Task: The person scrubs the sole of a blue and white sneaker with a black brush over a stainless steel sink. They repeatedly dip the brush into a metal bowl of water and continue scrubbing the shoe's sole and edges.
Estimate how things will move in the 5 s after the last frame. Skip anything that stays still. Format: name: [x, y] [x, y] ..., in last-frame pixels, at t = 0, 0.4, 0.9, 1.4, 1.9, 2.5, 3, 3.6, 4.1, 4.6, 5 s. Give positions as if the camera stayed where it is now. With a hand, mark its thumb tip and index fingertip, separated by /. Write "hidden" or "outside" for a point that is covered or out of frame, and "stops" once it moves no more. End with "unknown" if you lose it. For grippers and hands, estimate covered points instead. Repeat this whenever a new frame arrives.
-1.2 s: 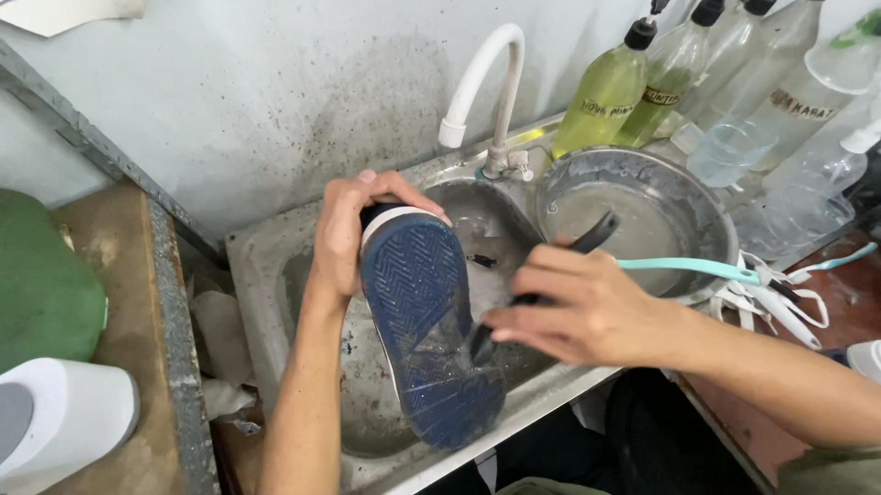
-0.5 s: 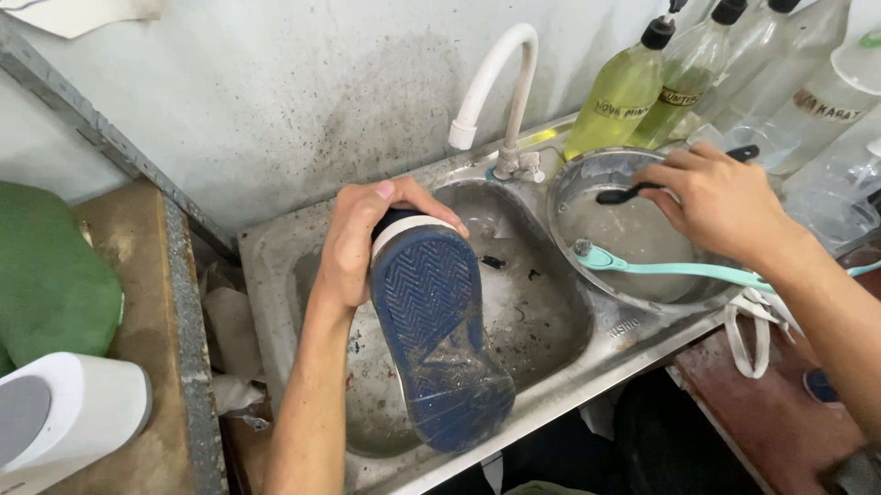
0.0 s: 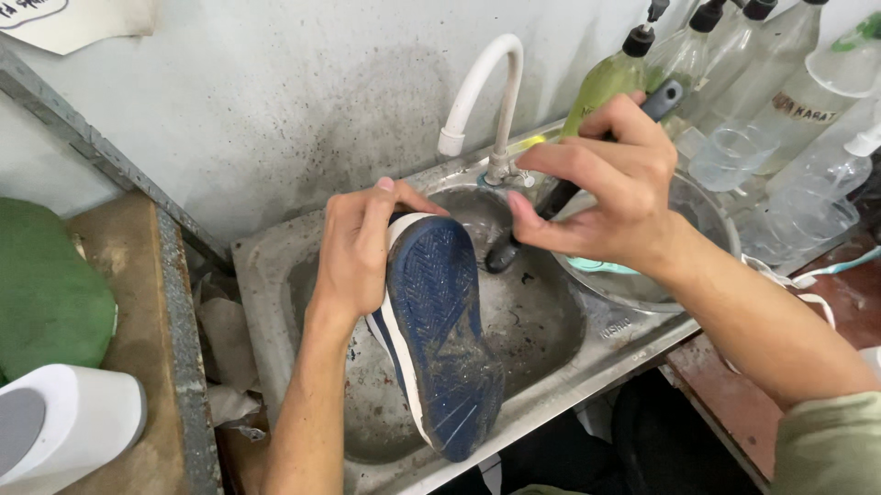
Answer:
black scrub brush: [584, 176] [554, 153] [530, 156] [510, 212] [508, 171] [499, 194] [514, 144] [666, 174] [671, 152] [562, 161] [554, 180]
left hand: [385, 179]/[442, 222] [395, 181]/[445, 219] [385, 182]/[438, 214] [380, 181]/[436, 214] [377, 178]/[431, 209] [374, 179]/[429, 212] [376, 182]/[430, 209] [377, 203]/[449, 245] [388, 183]/[449, 229] [386, 176]/[441, 215] [393, 177]/[451, 220]
right hand: [512, 181]/[529, 164] [500, 168]/[517, 171] [476, 173]/[492, 178] [447, 238]/[469, 258] [449, 198]/[471, 211] [442, 221]/[468, 238] [465, 153]/[492, 175] [617, 177]/[639, 185] [635, 173]/[622, 151] [494, 197]/[494, 186] [485, 214]/[484, 204]

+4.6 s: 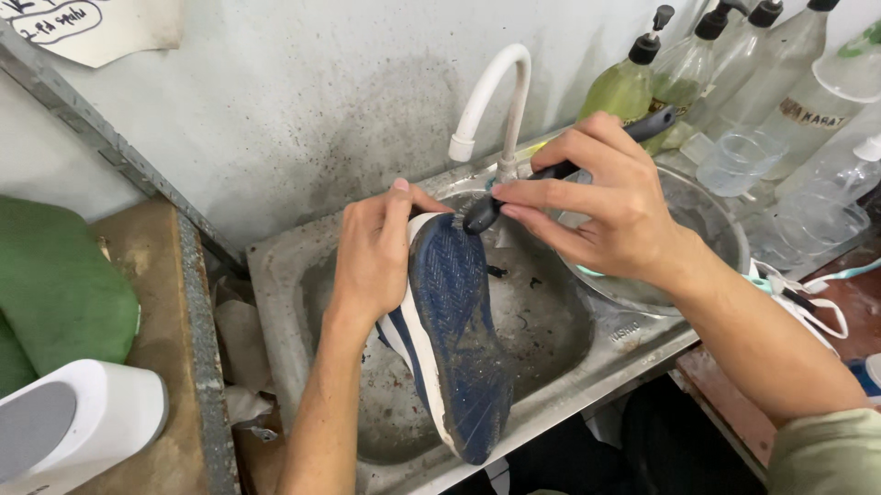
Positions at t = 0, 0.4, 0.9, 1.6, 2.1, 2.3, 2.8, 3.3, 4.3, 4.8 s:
blue and white sneaker: [452, 334] [454, 335] [454, 333] [445, 321] [444, 323] [447, 324] [449, 316] [445, 316] [456, 316] [454, 315]
black scrub brush: [569, 166] [561, 184] [573, 265] [584, 293] [582, 285] [593, 279] [537, 286] [538, 319] [572, 256] [551, 270]
left hand: [399, 181]/[451, 219] [406, 182]/[461, 223] [409, 197]/[471, 238] [414, 211]/[473, 250] [414, 201]/[475, 242] [416, 198]/[477, 243] [407, 191]/[468, 234] [413, 201]/[472, 245] [417, 191]/[473, 227] [416, 190]/[470, 226]
right hand: [503, 201]/[503, 190] [494, 217]/[493, 208] [534, 292]/[495, 292] [532, 320]/[519, 323] [528, 314]/[517, 312] [553, 290]/[530, 297] [489, 319]/[476, 324] [489, 355]/[468, 368] [510, 282]/[501, 280] [525, 298]/[484, 302]

